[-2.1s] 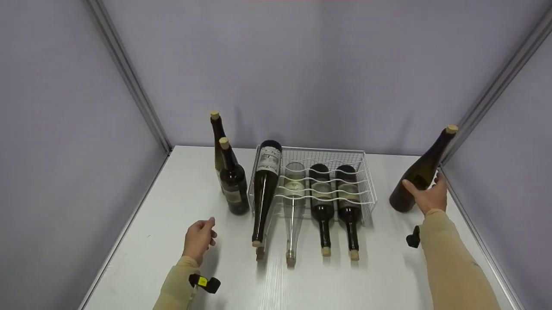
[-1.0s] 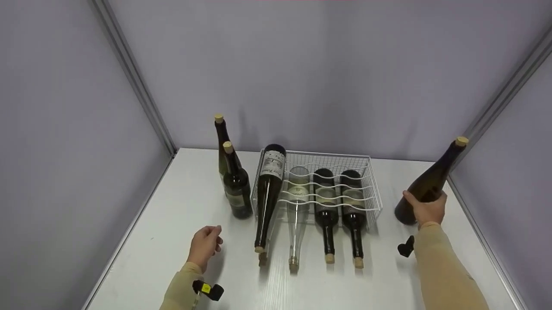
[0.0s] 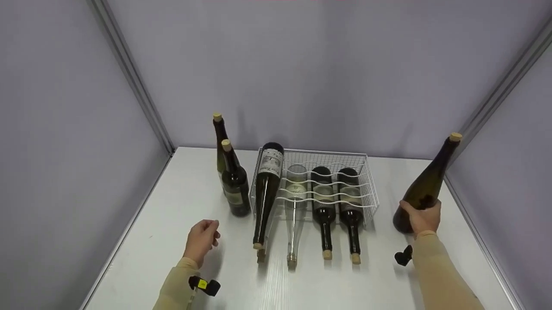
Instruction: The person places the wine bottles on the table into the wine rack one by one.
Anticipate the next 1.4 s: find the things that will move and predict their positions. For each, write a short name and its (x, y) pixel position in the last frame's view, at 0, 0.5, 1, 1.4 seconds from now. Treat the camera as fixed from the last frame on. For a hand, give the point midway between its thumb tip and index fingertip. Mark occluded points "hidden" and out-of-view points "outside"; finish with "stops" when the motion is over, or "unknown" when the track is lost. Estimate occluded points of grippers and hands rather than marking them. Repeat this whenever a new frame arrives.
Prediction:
tall tapered wine bottle with white illustrated label: (424, 189) (421, 190) (399, 192) hidden
left hand: (217, 222) (222, 218) (233, 210) unknown
right hand: (416, 198) (415, 201) (400, 204) unknown

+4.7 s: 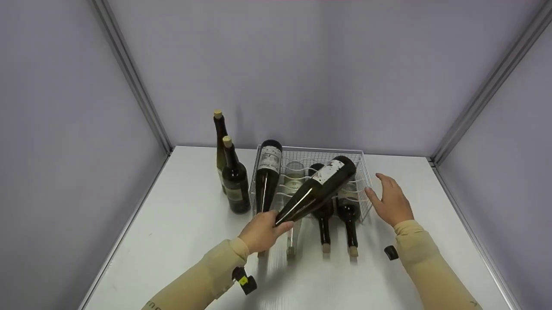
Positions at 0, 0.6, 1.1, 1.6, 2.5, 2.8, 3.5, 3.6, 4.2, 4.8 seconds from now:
tall tapered wine bottle with white illustrated label: (311, 193) (295, 179) (295, 176) (297, 178) (295, 184) stops
left hand: (286, 226) (290, 214) (297, 210) (303, 207) (299, 214) (296, 218) (293, 230) stops

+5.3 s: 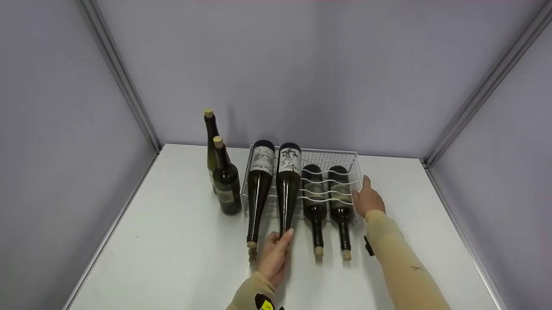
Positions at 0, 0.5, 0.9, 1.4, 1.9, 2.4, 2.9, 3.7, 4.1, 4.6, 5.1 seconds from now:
left hand: (286, 236) (286, 236) (290, 253) (265, 270) (222, 231) (208, 184) (225, 185) (228, 191) (227, 193) (227, 192) (231, 189)
right hand: (359, 183) (359, 183) (359, 183) (359, 183) (358, 183) (360, 176) (356, 176) (339, 185) (339, 187) (339, 185) (339, 181)

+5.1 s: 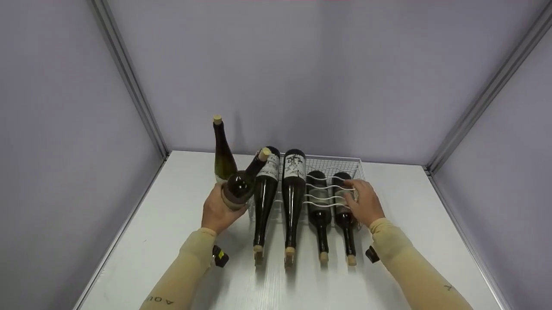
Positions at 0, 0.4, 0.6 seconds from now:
dark shouldered wine bottle with gray and yellow label: (238, 189) (258, 191) hidden
left hand: (238, 193) (252, 188) unknown
right hand: (343, 186) (337, 176) unknown

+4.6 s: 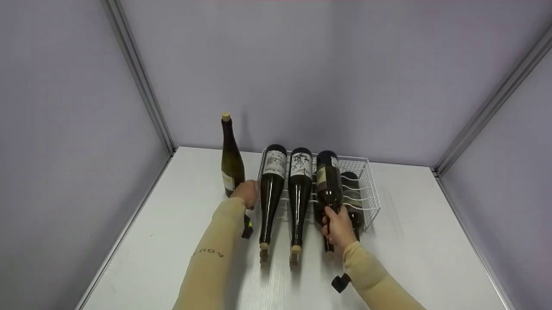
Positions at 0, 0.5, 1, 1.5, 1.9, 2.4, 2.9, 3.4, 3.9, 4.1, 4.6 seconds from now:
left hand: (256, 189) (256, 189) (257, 190) (256, 189) (256, 190) (257, 189) (257, 189) (257, 189) (254, 187) (243, 185) (225, 172)
right hand: (328, 206) (330, 206) (330, 212) (330, 213) (331, 211) (331, 213) (330, 213) (331, 213) (337, 213) (345, 215) (367, 227)

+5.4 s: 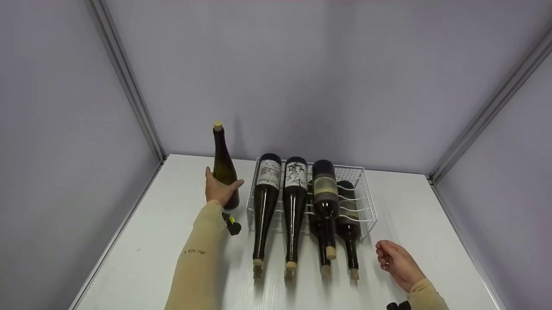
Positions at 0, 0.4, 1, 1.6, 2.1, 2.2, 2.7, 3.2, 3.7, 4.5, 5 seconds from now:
tall tapered olive-green wine bottle with cream label: (224, 170) (224, 170) (221, 176) (219, 181) (217, 183) (217, 185) (230, 193) (257, 201) (274, 210) (284, 213) (283, 214)
left hand: (222, 174) (222, 175) (224, 182) (223, 185) (219, 187) (220, 188) (230, 192) (254, 198) (272, 205) (286, 210) (285, 213)
right hand: (377, 244) (377, 245) (375, 245) (377, 245) (377, 241) (377, 240) (372, 226) (356, 212) (338, 213) (315, 239) (312, 241)

